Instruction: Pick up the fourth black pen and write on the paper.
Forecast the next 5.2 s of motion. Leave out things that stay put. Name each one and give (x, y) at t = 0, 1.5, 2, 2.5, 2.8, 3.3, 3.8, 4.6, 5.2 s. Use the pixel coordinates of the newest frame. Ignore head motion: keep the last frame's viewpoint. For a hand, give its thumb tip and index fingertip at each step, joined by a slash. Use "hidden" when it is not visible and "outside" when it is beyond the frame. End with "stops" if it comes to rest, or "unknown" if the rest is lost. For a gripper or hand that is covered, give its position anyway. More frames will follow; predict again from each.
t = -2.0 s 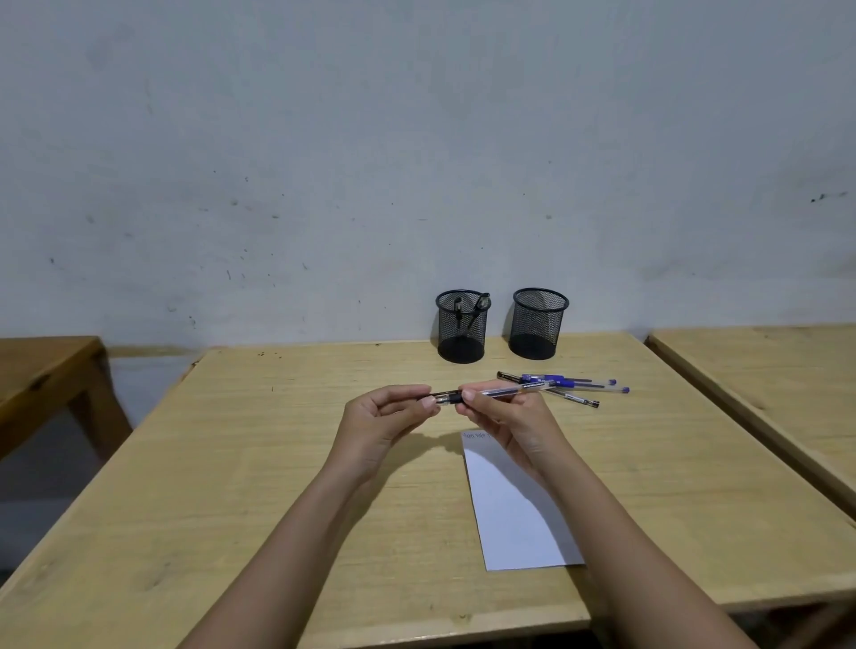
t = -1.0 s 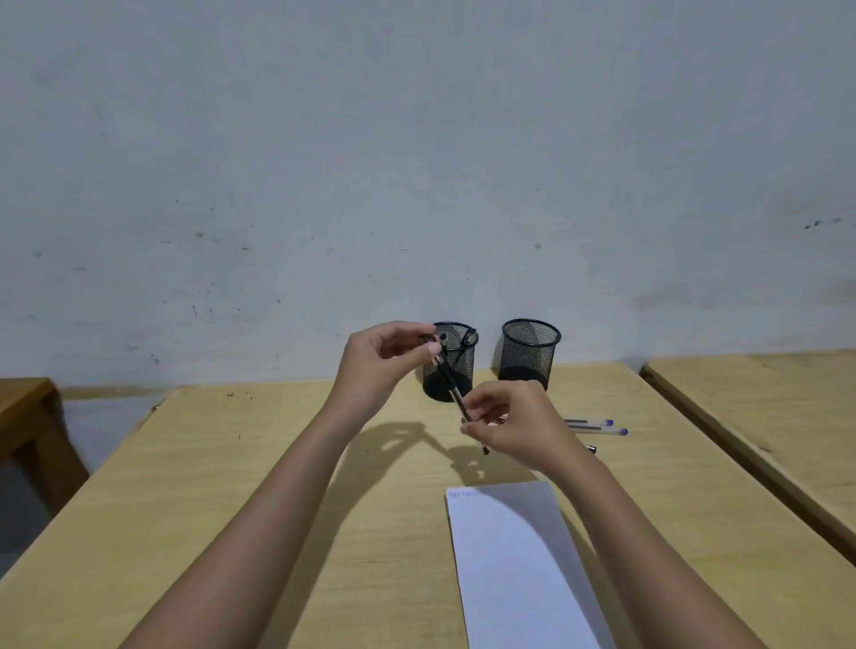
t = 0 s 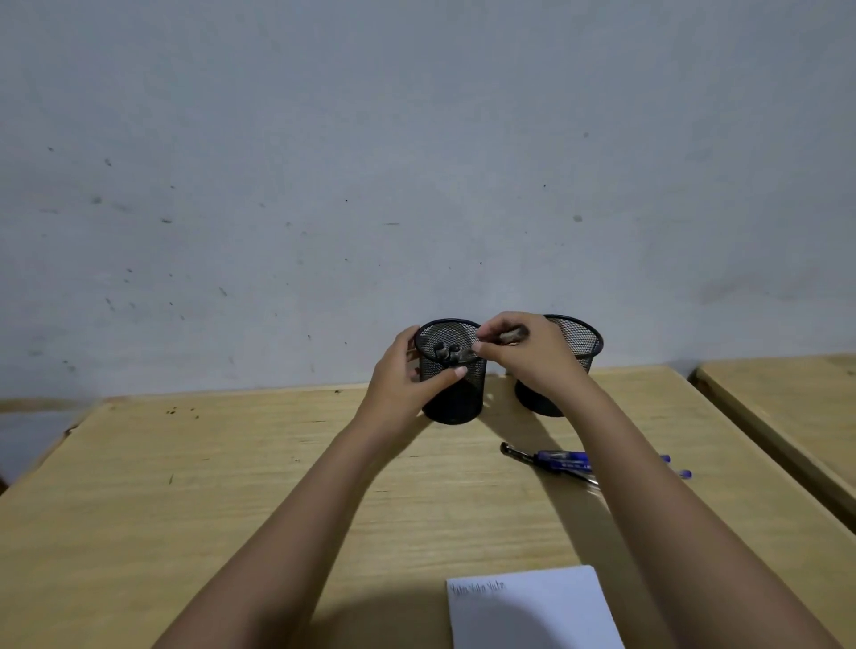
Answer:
black pen: (490, 343) (475, 357) stops
black pen: (555, 468) (554, 476) (509, 517) (517, 514) (517, 502) (506, 497) (597, 480) (571, 501) (586, 548)
black pen cap: (514, 452) (499, 445) (429, 499) (418, 509) (418, 513) (413, 520) (378, 495) (383, 514) (383, 514)
left hand: (462, 370)/(435, 329) (415, 497)/(391, 450) (437, 511)/(450, 486) (424, 508)/(443, 510) (421, 509)/(442, 515) (425, 513)/(439, 526) (378, 490)/(387, 492) (473, 642)/(448, 526) outside/(466, 557)
right hand: (472, 342)/(474, 335) (560, 478)/(549, 466) (515, 508)/(503, 509) (486, 502)/(484, 490) (491, 486)/(479, 493) (485, 486)/(477, 492) (553, 467)/(556, 465) (534, 471)/(518, 489) (505, 545)/(539, 558)

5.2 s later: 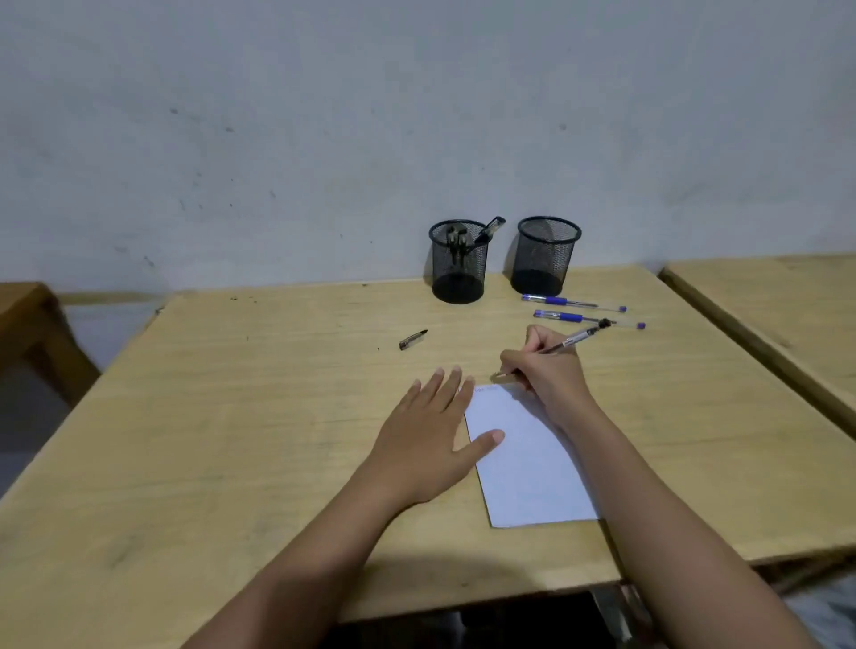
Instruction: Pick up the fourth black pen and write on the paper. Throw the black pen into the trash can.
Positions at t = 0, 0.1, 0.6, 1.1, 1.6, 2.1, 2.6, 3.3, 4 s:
black pen: (555, 348) (557, 346) (550, 346) (550, 349) (560, 350) (576, 310) (564, 314) (586, 302) outside
black pen cap: (413, 339) (413, 339) (413, 339) (413, 339) (413, 339) (412, 337) (452, 328) (519, 305) outside
left hand: (496, 429)/(473, 370) (497, 431)/(473, 369) (496, 429)/(473, 369) (497, 429)/(473, 369) (497, 430)/(471, 370) (425, 334)/(411, 317) (457, 340)/(461, 334) (530, 317)/(536, 300) (826, 504)/(822, 457)
right hand: (500, 361)/(523, 358) (504, 369)/(530, 362) (500, 368)/(523, 366) (503, 367)/(527, 366) (516, 361)/(540, 360) (549, 302)/(543, 300) (532, 311)/(525, 311) (560, 297)/(555, 299) outside

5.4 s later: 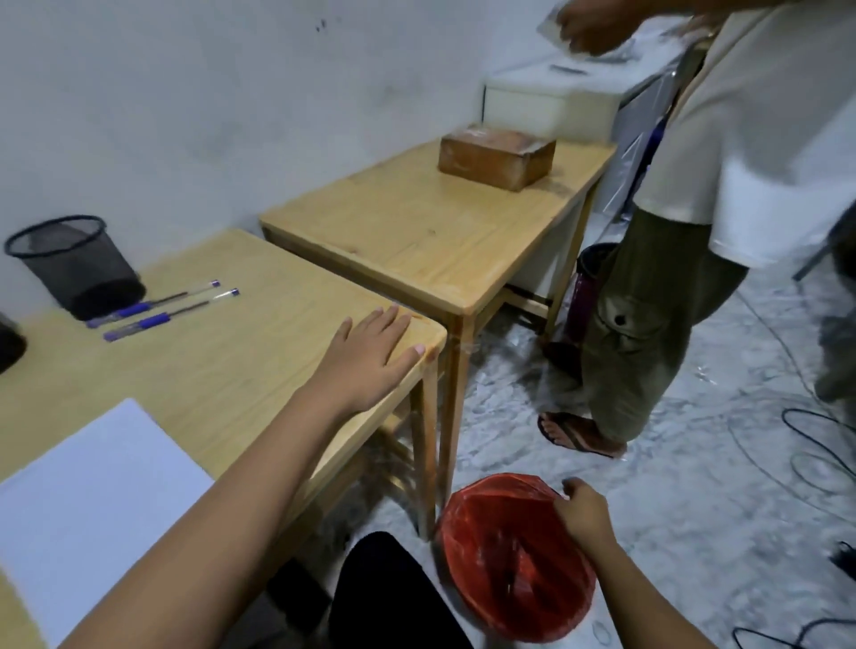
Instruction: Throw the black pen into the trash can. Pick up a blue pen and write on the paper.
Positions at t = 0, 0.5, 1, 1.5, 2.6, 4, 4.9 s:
blue pen: (171, 314) (171, 314) (164, 316) (96, 349) outside (37, 344) (86, 376)
blue pen cap: (122, 332) (122, 332) (122, 332) (41, 367) outside outside outside
left hand: (419, 342)/(411, 308) (175, 371)/(156, 335) outside outside outside outside (65, 516)/(14, 461)
right hand: (557, 501)/(561, 493) (372, 352)/(372, 329) (147, 324)/(138, 322) (76, 360)/(59, 362) outside outside (45, 441)/(55, 418)

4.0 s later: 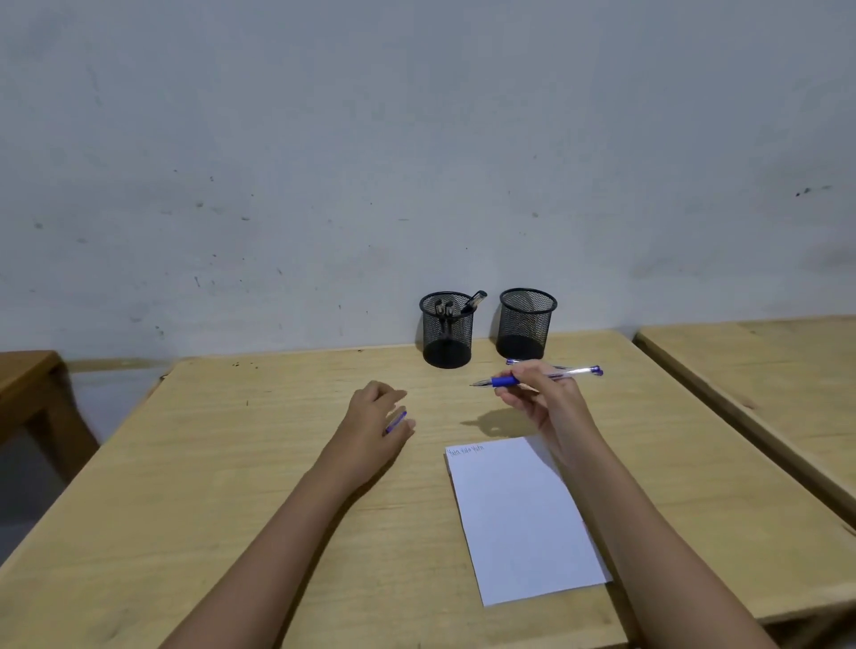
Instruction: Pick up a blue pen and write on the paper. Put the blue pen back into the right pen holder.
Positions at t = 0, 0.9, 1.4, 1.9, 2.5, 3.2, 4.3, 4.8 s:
blue pen: (538, 377) (533, 407) (525, 411) (528, 408) (528, 408) (583, 413) (529, 393) (527, 396)
blue pen cap: (395, 422) (402, 425) (402, 425) (402, 425) (402, 425) (402, 425) (447, 412) (464, 411)
left hand: (415, 414)/(408, 387) (494, 495)/(471, 435) (493, 495)/(472, 436) (493, 494)/(472, 435) (493, 494)/(472, 435) (493, 492)/(470, 432) (464, 420)/(456, 409) (467, 416)/(471, 402)
right hand: (512, 367)/(504, 372) (488, 432)/(510, 425) (484, 435)/(508, 429) (483, 434)/(507, 431) (486, 434)/(506, 431) (526, 397)/(552, 403) (488, 396)/(485, 394) (494, 398)/(492, 395)

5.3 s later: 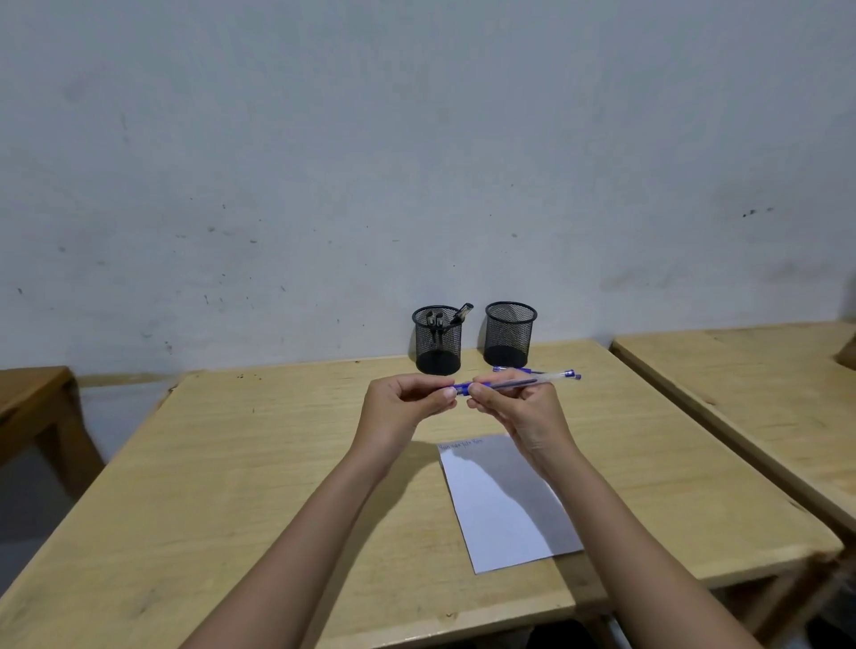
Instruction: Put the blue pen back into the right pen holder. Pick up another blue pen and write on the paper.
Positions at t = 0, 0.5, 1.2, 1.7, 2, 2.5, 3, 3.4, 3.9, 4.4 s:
blue pen: (510, 383) (490, 382) (580, 295) (535, 299) (532, 314) (511, 325) stops
blue pen cap: (452, 389) (436, 381) (614, 274) (547, 282) (538, 302) (516, 314) stops
blue pen: (538, 373) (538, 373) (538, 373) (538, 373) (538, 373) (538, 372) (540, 385) (524, 379) (483, 366) (498, 366)
blue pen cap: (503, 368) (503, 368) (503, 368) (503, 368) (503, 368) (503, 368) (502, 379) (477, 372) (433, 359) (447, 370)
left hand: (453, 395)/(455, 381) (441, 383)/(441, 372) (519, 341)/(489, 320) (525, 329)/(500, 311) (522, 331)/(501, 315) (499, 394)/(480, 367) (508, 389)/(499, 367) (478, 375)/(484, 366) (442, 363)/(445, 351) (449, 377)/(450, 364)
right hand: (470, 390)/(472, 382) (508, 383)/(511, 374) (556, 310)/(564, 301) (526, 303)/(524, 309) (524, 314)/(523, 305) (534, 369)/(524, 358) (532, 380)/(519, 379) (527, 382)/(528, 375) (497, 361)/(510, 353) (483, 362)/(484, 361)

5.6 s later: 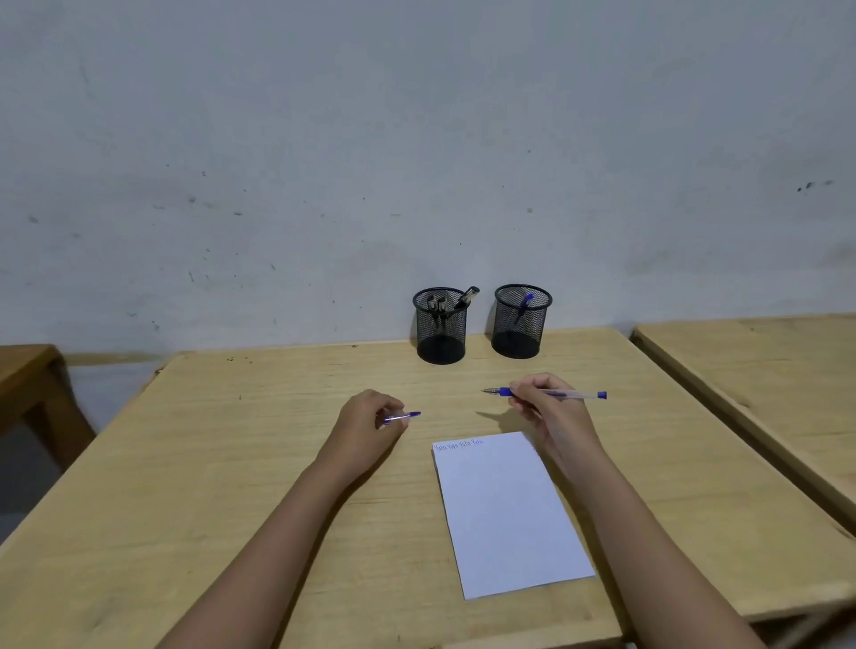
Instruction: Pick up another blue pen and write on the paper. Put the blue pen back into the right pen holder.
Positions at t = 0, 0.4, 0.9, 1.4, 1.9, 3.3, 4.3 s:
blue pen: (546, 393) (536, 390) (534, 403) (528, 401) (527, 400) (555, 407) (529, 392)
blue pen cap: (401, 416) (401, 415) (401, 415) (401, 415) (401, 415) (401, 415) (431, 408)
left hand: (404, 416)/(405, 409) (481, 469)/(470, 432) (488, 495)/(469, 434) (489, 495)/(469, 434) (488, 492)/(469, 432) (487, 493)/(468, 433) (439, 422)/(436, 409)
right hand: (511, 387)/(516, 388) (483, 390)/(495, 387) (485, 423)/(513, 418) (484, 428)/(507, 421) (484, 428)/(508, 424) (499, 399)/(522, 402) (482, 398)/(486, 390)

